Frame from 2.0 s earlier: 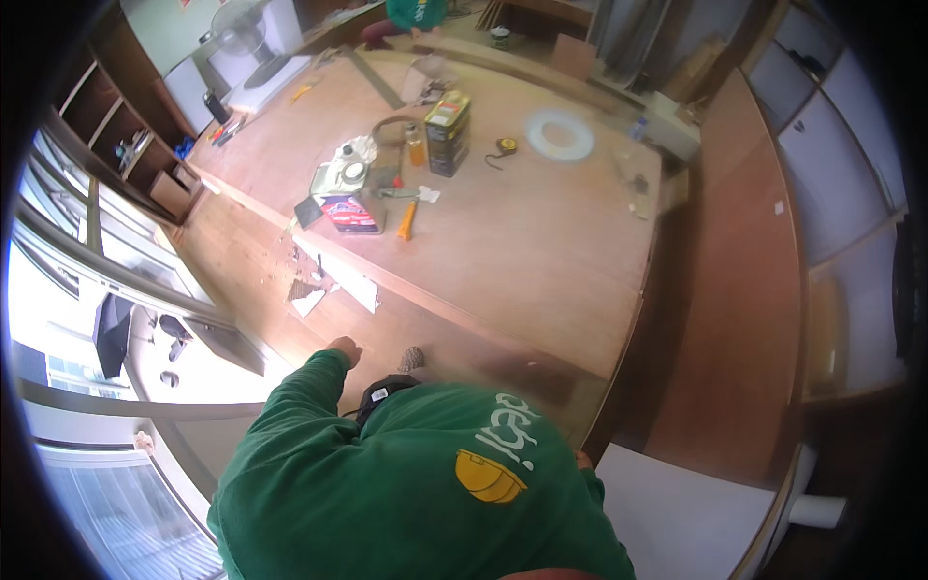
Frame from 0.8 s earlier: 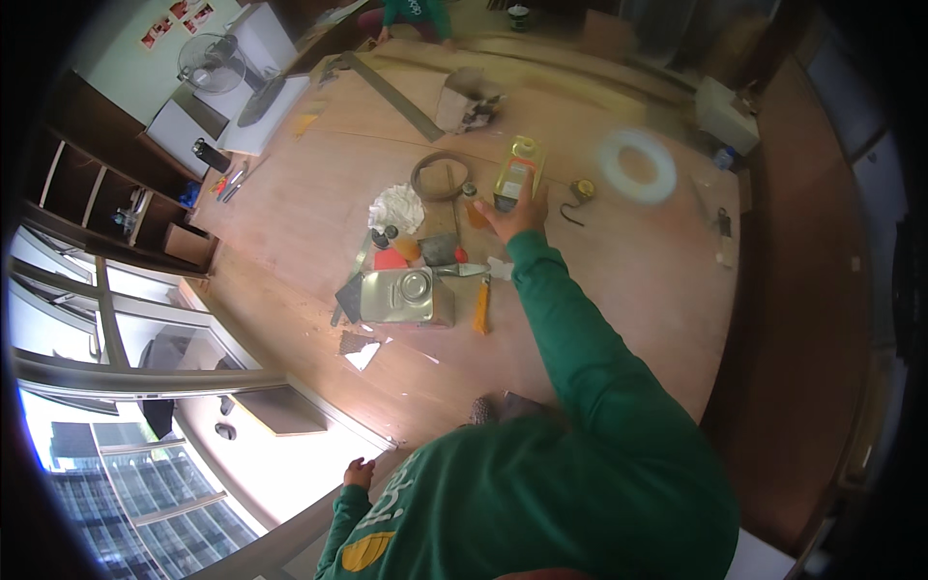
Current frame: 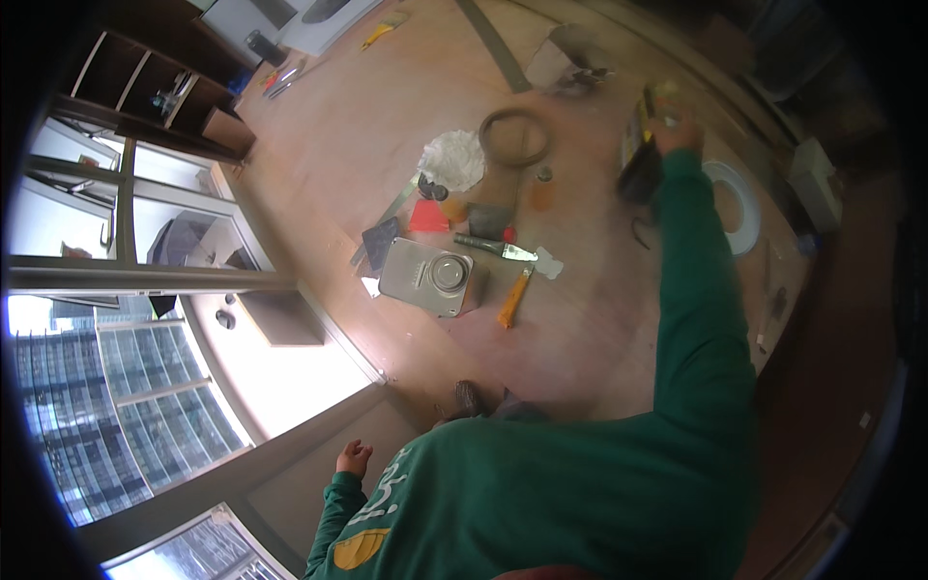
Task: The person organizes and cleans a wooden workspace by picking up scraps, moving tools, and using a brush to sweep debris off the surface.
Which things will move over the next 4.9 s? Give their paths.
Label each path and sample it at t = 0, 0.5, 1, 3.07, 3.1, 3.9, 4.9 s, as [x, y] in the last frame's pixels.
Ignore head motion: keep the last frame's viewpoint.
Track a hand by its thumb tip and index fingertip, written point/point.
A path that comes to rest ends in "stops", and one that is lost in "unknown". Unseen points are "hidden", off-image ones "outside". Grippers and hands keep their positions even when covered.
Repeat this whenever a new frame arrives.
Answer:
black and gold tin can: [644, 145] [663, 124] stops
small bottle of orange liquid: [542, 190] [542, 190] [531, 178] [610, 126] stops
coil of brown edge banding: [515, 138] [515, 138] [515, 138] [681, 92] [680, 91] [671, 92] [669, 97]
left hand: [369, 448]/[359, 442] [380, 463]/[369, 457] [374, 447]/[363, 439] [385, 447]/[377, 441] [385, 447]/[377, 442] [389, 439]/[379, 433] [380, 253]/[359, 249]
right hand: [651, 120]/[685, 98] [656, 121]/[692, 100] [523, 184]/[546, 173] [677, 116]/[680, 105] [677, 114]/[679, 102] [683, 103]/[692, 89] [425, 310]/[429, 241]

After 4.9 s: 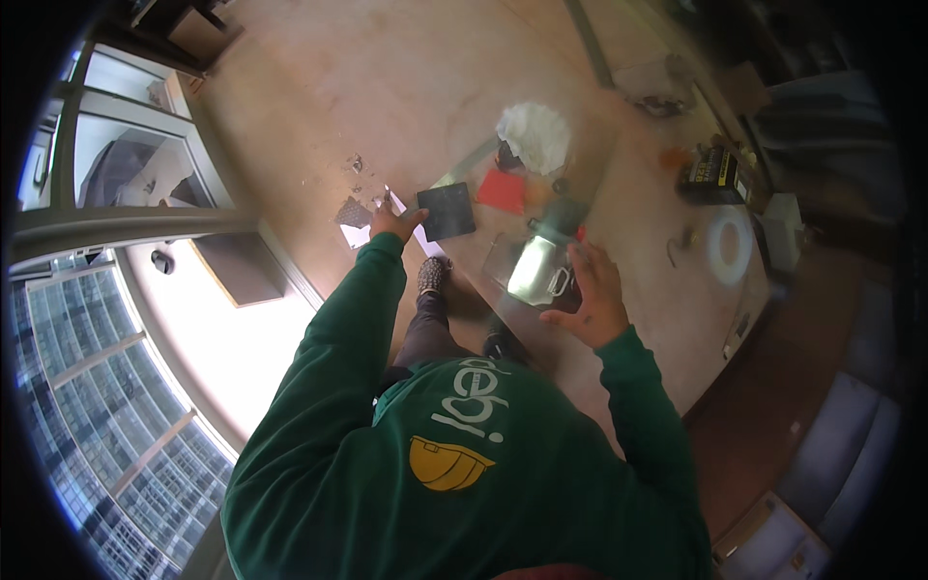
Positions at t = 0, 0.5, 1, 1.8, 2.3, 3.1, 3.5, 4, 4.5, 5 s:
black square scraper: [445, 212] [448, 214] [440, 219] [454, 228] [583, 303] [637, 364] [640, 376] [637, 386] [630, 393] [629, 388]
steel ruler: [467, 164] [467, 164] [467, 164] [467, 164] [595, 177] [653, 306] [655, 347] [650, 362] [642, 369] [641, 364]
silver can with red and blue label: [536, 271] [536, 271] [536, 271] [536, 271] [536, 271] [536, 271] [536, 271] [550, 278] [549, 276] [554, 282]
left hand: [422, 215]/[386, 203] [439, 227]/[413, 236] [434, 232]/[417, 235] [430, 245]/[430, 237] [554, 326]/[550, 293] [631, 422]/[616, 393] [596, 333]/[571, 333] [563, 287]/[541, 267] [545, 266]/[530, 256] [554, 263]/[544, 269]
right hand: [550, 314]/[577, 246] [535, 311]/[562, 236] [534, 312]/[559, 241] [548, 316]/[562, 282] [610, 330]/[603, 292] [663, 379]/[639, 368] [666, 388]/[650, 381] [662, 393]/[646, 387] [653, 398]/[639, 393] [651, 390]/[637, 387]

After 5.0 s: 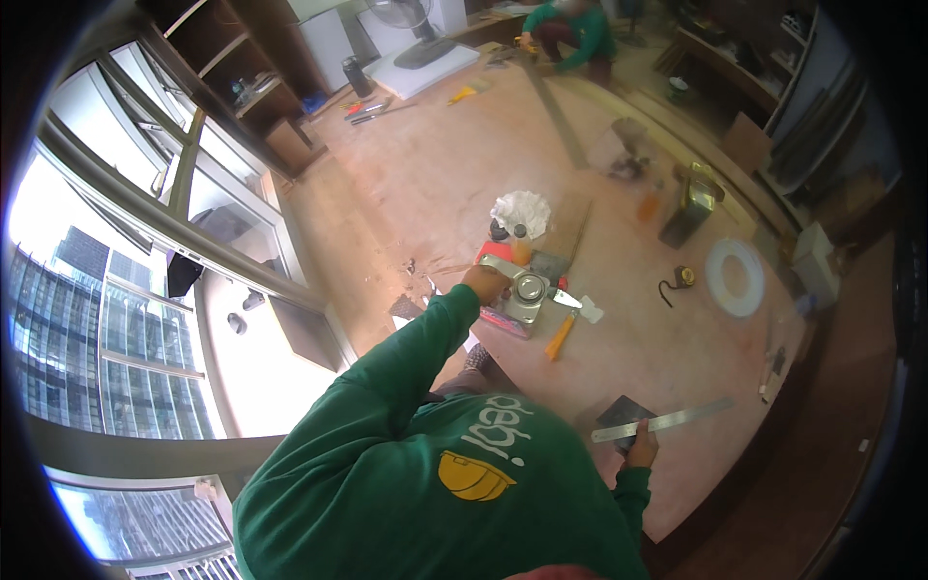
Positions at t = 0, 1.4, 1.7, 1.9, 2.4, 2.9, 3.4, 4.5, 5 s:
black square scraper: [625, 422] [561, 516] [540, 527] [555, 503] [575, 446] [583, 417] [565, 438] [512, 476] [521, 467]
steel ruler: [661, 422] [606, 517] [589, 513] [598, 485] [619, 417] [622, 394] [606, 429] [559, 475] [565, 465]
silver can with red and blue label: [512, 296] [514, 112] [527, 112] [518, 95] stops
crumpled white rag: [521, 215] [521, 215] [521, 215] [521, 215] [521, 215] [518, 218] [533, 129] [540, 133] [540, 133]
flat piece of plywood: [568, 225] [568, 225] [568, 225] [568, 225] [568, 225] [568, 225] [568, 225] [565, 203] [599, 195]
left hand: [512, 282]/[507, 291] [515, 79]/[511, 89] [528, 80]/[524, 78] [518, 62]/[517, 60] [526, 112]/[527, 109] [498, 223]/[491, 222] [522, 112]/[517, 113] [550, 204]/[570, 192] [599, 197]/[583, 194]
right hand: [648, 419]/[635, 421] [572, 520]/[559, 526] [549, 530]/[544, 541] [564, 505]/[557, 519] [583, 445]/[581, 462] [590, 414]/[589, 431] [571, 439]/[568, 452] [521, 478]/[515, 490] [529, 467]/[524, 483]

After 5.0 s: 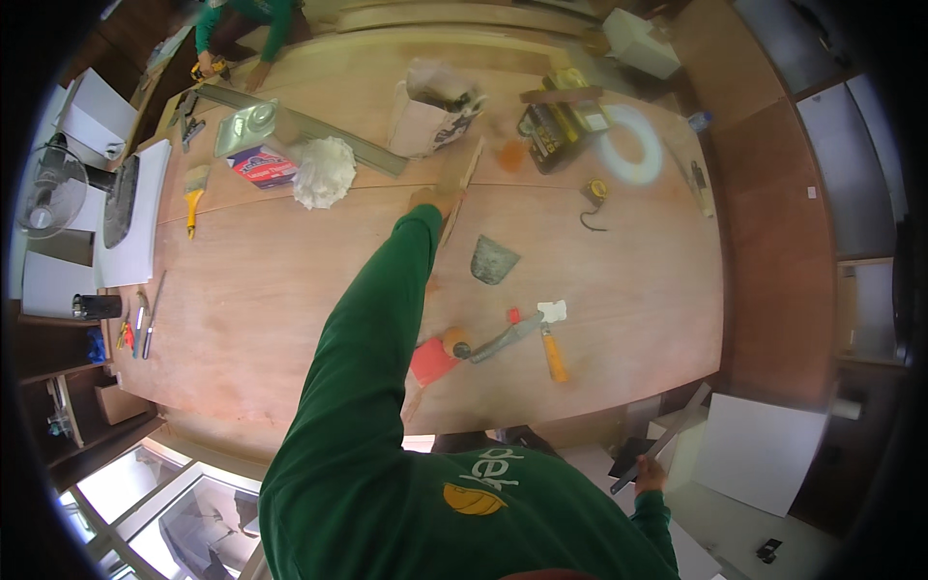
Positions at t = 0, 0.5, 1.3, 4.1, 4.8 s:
black square scraper: [631, 458] [638, 488] [649, 427] [647, 316] [683, 304]
steel ruler: [664, 438] [674, 464] [683, 404] [676, 297] [712, 296]
flat piece of plywood: [458, 188] [480, 149] [490, 156] stops
left hand: [463, 193]/[432, 197] [489, 154]/[456, 147] [455, 211]/[444, 212] [520, 333]/[520, 327] [597, 237]/[590, 234]
right hand: [639, 457]/[641, 461] [647, 490]/[647, 500] [658, 433]/[657, 434] [654, 320]/[640, 321] [691, 314]/[676, 317]

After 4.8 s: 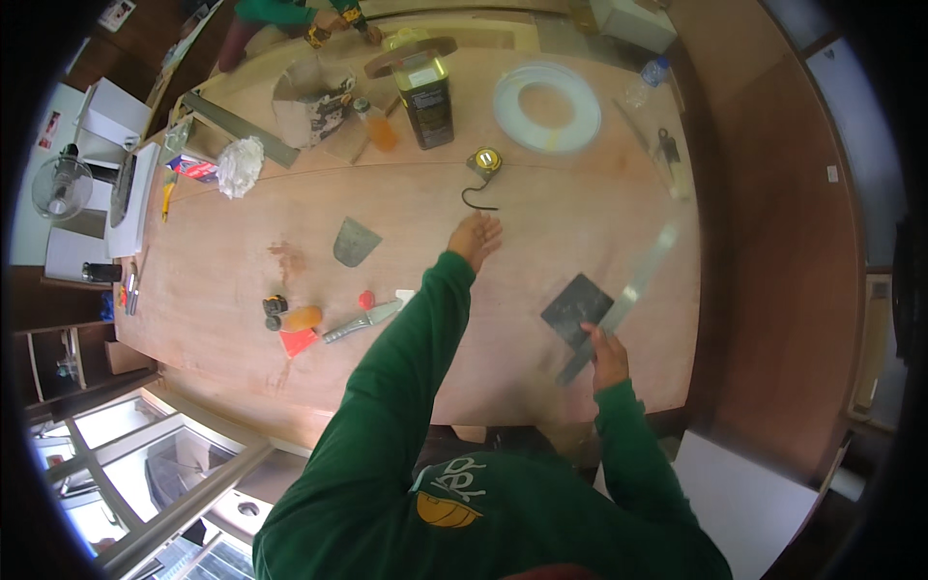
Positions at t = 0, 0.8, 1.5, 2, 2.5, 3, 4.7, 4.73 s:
black square scraper: [577, 312] [598, 318] [558, 130] [568, 132] stops
steel ruler: [621, 304] [643, 308] [586, 122] [573, 104] [582, 123] stops
orange utility knife: [407, 342] [407, 342] [407, 342] [407, 342] [407, 342] [405, 335] [416, 313] [417, 313]
grey-handled putty knife: [362, 320] [362, 320] [362, 320] [362, 320] [362, 320] [362, 320] [352, 292] [349, 290]
left hand: [482, 218]/[488, 215] [500, 208]/[481, 176] unknown
right hand: [600, 328]/[584, 330] [617, 333]/[604, 333] [581, 129]/[572, 135] [595, 137]/[598, 128] [563, 167]/[563, 165] [417, 314]/[430, 306] [368, 302]/[379, 296] [367, 301]/[377, 295]

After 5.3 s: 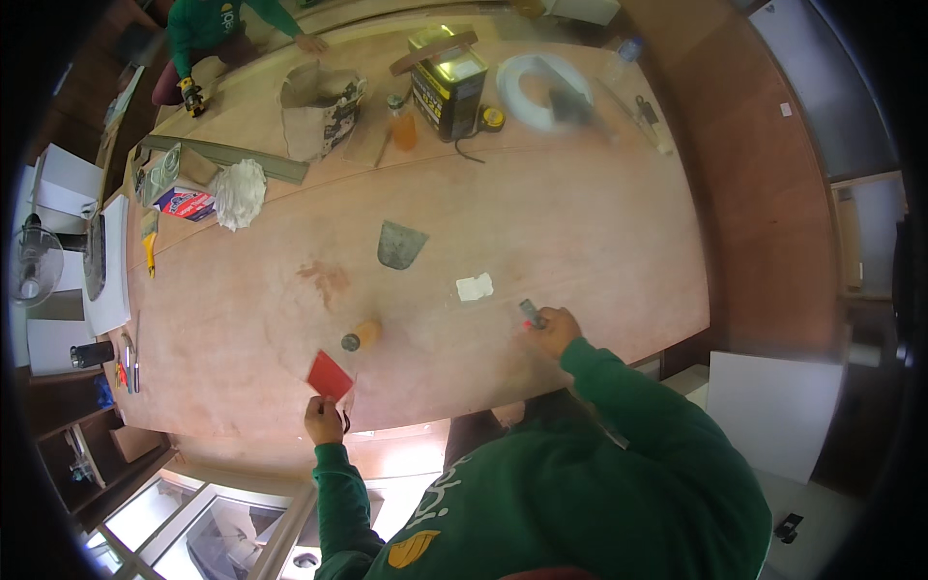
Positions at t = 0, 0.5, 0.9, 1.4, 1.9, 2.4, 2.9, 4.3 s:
orange utility knife: hidden hidden hidden hidden hidden [627, 143] [614, 122] [614, 122]
grey-handled putty knife: [534, 315] [640, 172] [637, 122] [624, 124] [616, 91] [622, 107] stops
small red cap: [528, 328] [587, 189] [614, 110] stops
red plastic spreader: [329, 377] [406, 425] [496, 393] [512, 392] [524, 392] [531, 372] [562, 279] [651, 232]
black tape measure: [339, 418] [414, 473] [503, 442] [521, 440] [540, 402] [556, 366] [573, 324] [526, 132]
left hand: [326, 399]/[326, 405] [401, 451]/[402, 458] [492, 422]/[493, 428] [509, 420]/[510, 427] [523, 418]/[523, 425] [530, 401]/[529, 407] [560, 308]/[561, 317] [518, 141]/[518, 116]
right hand: [530, 328]/[540, 327] [631, 180]/[636, 182] [632, 131]/[633, 130] [621, 128]/[621, 127] [615, 93]/[618, 84] [618, 115]/[616, 107] [631, 188]/[620, 182] [665, 241]/[658, 247]

